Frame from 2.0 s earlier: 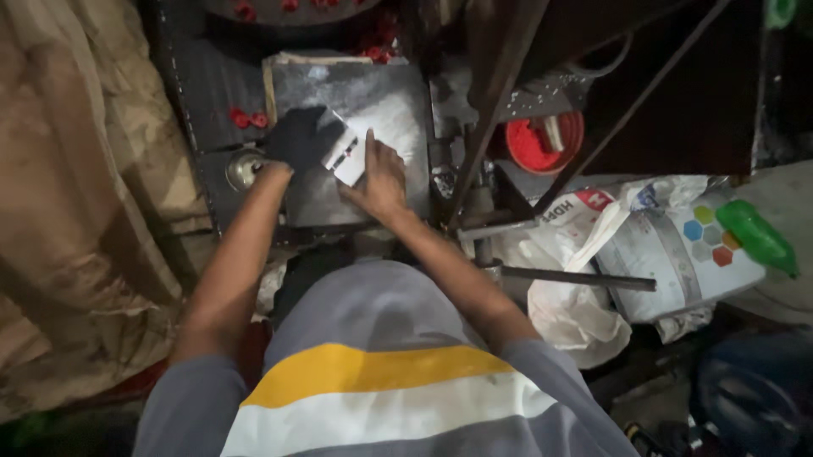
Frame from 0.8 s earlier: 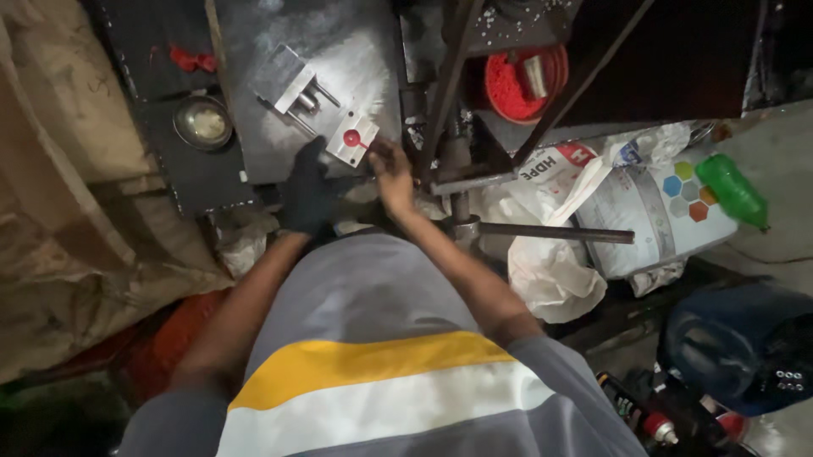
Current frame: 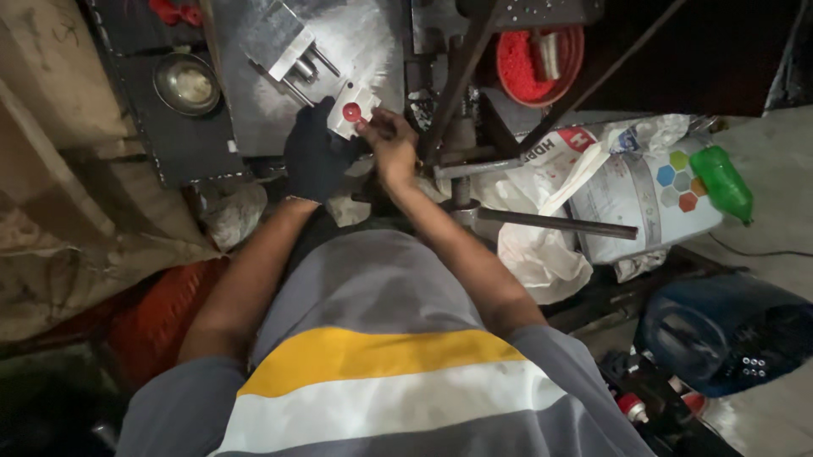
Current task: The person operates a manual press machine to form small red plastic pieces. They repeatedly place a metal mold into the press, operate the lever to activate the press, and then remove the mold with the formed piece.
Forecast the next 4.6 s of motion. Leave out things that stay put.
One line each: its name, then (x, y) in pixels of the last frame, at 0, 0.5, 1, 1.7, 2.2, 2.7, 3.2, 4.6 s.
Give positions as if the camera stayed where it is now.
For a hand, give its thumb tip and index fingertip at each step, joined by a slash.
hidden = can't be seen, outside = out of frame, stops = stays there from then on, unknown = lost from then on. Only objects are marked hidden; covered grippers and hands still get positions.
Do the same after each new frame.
metal mold half with guide pins: (287, 53) (287, 53) (287, 53) (287, 53) (287, 53) (298, 54) (301, 54) (321, 43)
metal mold half with cavity: (353, 112) (348, 108) (345, 109) (342, 112) (342, 112) (353, 119) (339, 105) (339, 77)
small red molded plastic piece: (352, 112) (353, 112) (350, 113) (364, 93) outside hidden hidden hidden
left hand: (358, 139)/(330, 98) (351, 137)/(328, 96) (355, 138)/(328, 97) (295, 132)/(297, 116) (296, 128)/(307, 114) (289, 34)/outside (290, 31)/outside (341, 107)/(295, 19)
right hand: (360, 125)/(374, 111) (358, 127)/(372, 113) (355, 129)/(364, 114) (369, 110)/(366, 108) outside (346, 147)/(379, 95) (322, 128)/(360, 66) (474, 120)/(480, 107)

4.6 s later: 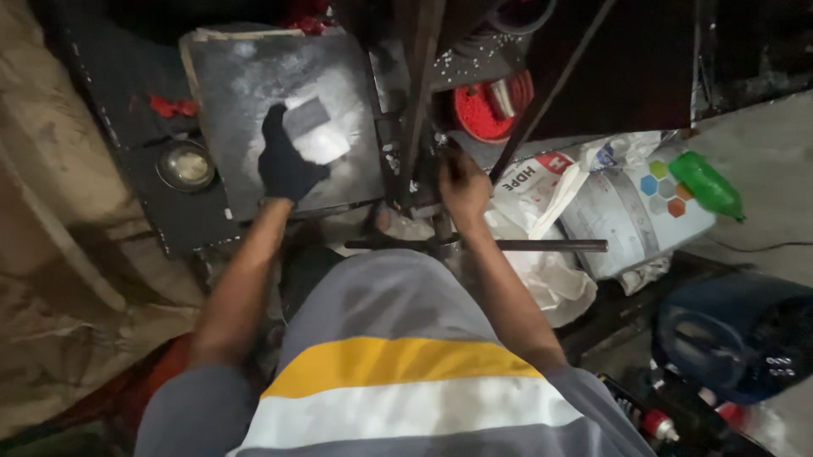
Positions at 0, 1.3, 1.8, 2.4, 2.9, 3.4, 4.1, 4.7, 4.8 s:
metal mold half with guide pins: (305, 118) hidden (443, 72) stops
metal mold half with cavity: (323, 143) hidden (441, 81) stops
metal clamp screw handle bar: (476, 245) (476, 245) (503, 244) (473, 246) (463, 234) (473, 243) stops
left hand: (329, 167)/(280, 103) (409, 81)/(394, 43) (303, 155)/(312, 143) (390, 259)/(386, 242) (373, 266)/(362, 263) (363, 271)/(368, 252) (427, 148)/(432, 149) (424, 150)/(427, 157) (426, 153)/(430, 157)
right hand: (446, 161)/(449, 149) (444, 151)/(451, 138) (499, 231)/(507, 219) (505, 237)/(488, 233) (598, 184)/(594, 205) (563, 186)/(572, 200) outside outside outside

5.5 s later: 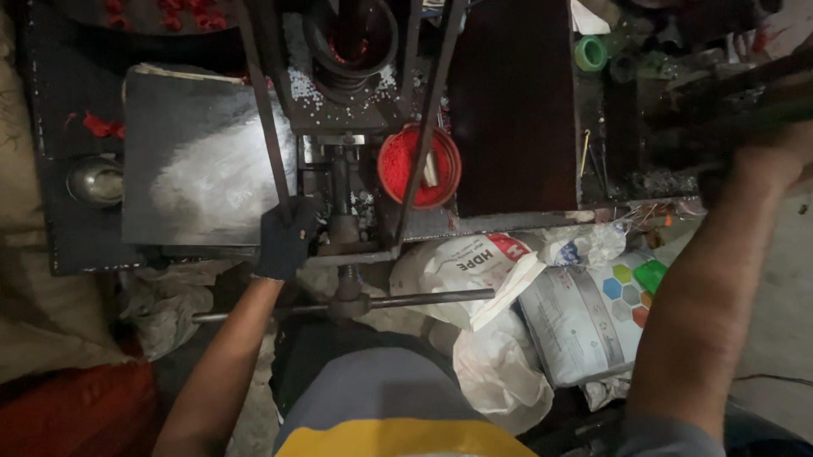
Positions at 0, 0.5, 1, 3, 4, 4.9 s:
metal clamp screw handle bar: (347, 305) (347, 305) (347, 305) (357, 297) (333, 303) (368, 308)
left hand: (309, 204)/(316, 209) (309, 202)/(315, 210) (308, 203)/(314, 209) (267, 312)/(264, 287) (292, 301)/(290, 296) (269, 211)/(250, 176)
right hand: (773, 78)/(772, 82) (761, 83)/(765, 87) (753, 85)/(763, 89) (732, 216)/(764, 203) (341, 338)/(331, 354) (340, 194)/(340, 199)

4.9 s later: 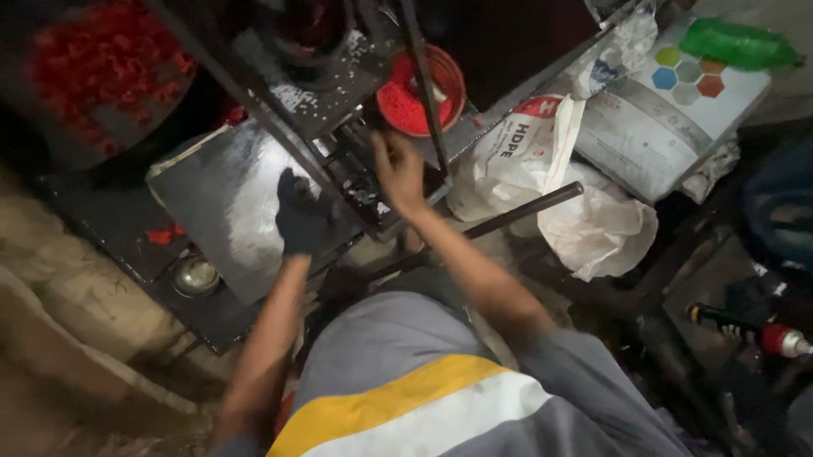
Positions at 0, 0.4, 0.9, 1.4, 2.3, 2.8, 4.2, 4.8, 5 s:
metal mold half with guide pins: hidden hidden (265, 160) (241, 222) (243, 205) (243, 205) (218, 191) (251, 208) (245, 207)
metal mold half with cavity: hidden hidden (289, 170) (267, 232) (272, 214) (272, 214) (243, 211) (265, 214) (258, 212)
left hand: (324, 198)/(289, 178) (327, 153)/(300, 129) (309, 187)/(248, 152) (288, 243)/(224, 232) (215, 232)/(216, 225) (228, 234)/(224, 230) (229, 211)/(205, 191) (256, 217)/(212, 194) (258, 217)/(214, 194)
right hand: (376, 140)/(378, 146) (365, 103)/(361, 105) (355, 111)/(359, 97) (354, 118)/(353, 109) (278, 233)/(277, 224) (373, 109)/(370, 77) (255, 236)/(240, 172) (270, 231)/(268, 175) (262, 236)/(260, 169)

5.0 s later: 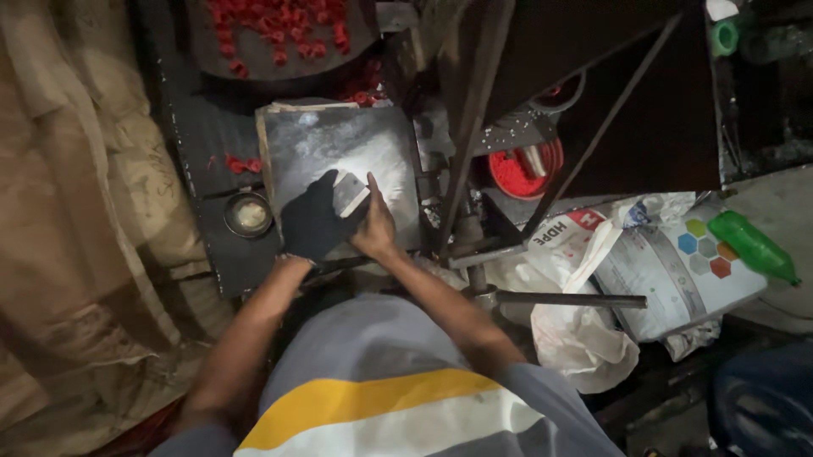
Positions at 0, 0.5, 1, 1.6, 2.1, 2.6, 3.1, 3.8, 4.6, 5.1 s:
metal mold half with guide pins: (347, 192) (333, 182) (335, 188) (320, 187) (320, 187) (320, 187) (320, 187) (335, 192) (347, 189) (405, 134)
metal mold half with cavity: (360, 203) (347, 203) (378, 212) (382, 220) (367, 208) (361, 205) (361, 205) (382, 218) (361, 196) (417, 152)
small red molded plastic piece: hidden (342, 189) (366, 209) (376, 211) (362, 199) (359, 197) hidden hidden hidden hidden
left hand: (360, 208)/(330, 168) (341, 149)/(318, 152) (332, 151)/(316, 156) (317, 240)/(317, 231) (344, 244)/(347, 235) (341, 241)/(349, 235) (291, 208)/(286, 202) (327, 172)/(319, 155) (374, 217)/(307, 169) (425, 167)/(383, 119)
right hand: (340, 222)/(375, 166) (339, 219)/(365, 166) (370, 236)/(382, 185) (369, 239)/(404, 197) (358, 219)/(381, 176) (357, 189)/(357, 189) (391, 89)/(390, 70) (371, 238)/(394, 192) (472, 231)/(475, 225) (498, 213)/(503, 205)

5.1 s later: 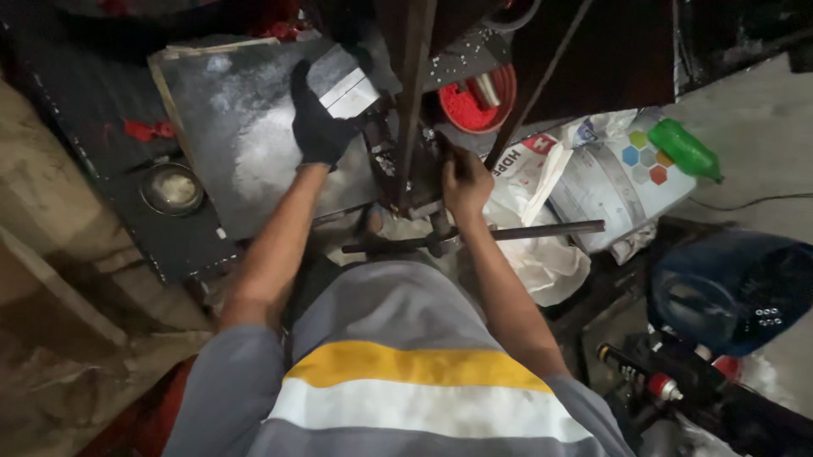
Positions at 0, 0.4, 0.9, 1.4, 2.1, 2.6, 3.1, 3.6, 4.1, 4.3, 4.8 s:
metal mold half with guide pins: (334, 76) (368, 63) (372, 59) stops
metal mold half with cavity: (352, 98) (379, 81) (379, 73) stops
metal clamp screw handle bar: (473, 237) (473, 237) (473, 237) (473, 242) (466, 226) (451, 234) (453, 236) (471, 231) stops
left hand: (364, 114)/(300, 62) (381, 93)/(349, 39) (390, 86)/(376, 53) (276, 204)/(283, 187) (387, 245)/(383, 217) (360, 265)/(351, 252) (354, 247)/(352, 230) (416, 137)/(419, 134) (409, 147)/(413, 139) (417, 139)/(418, 138) (422, 139)/(423, 138)
right hand: (452, 158)/(456, 148) (449, 156)/(453, 146) (448, 156)/(452, 154) (495, 236)/(503, 222) (582, 220)/(554, 211) (562, 157)/(567, 180) (545, 157)/(551, 166) outside outside outside outside

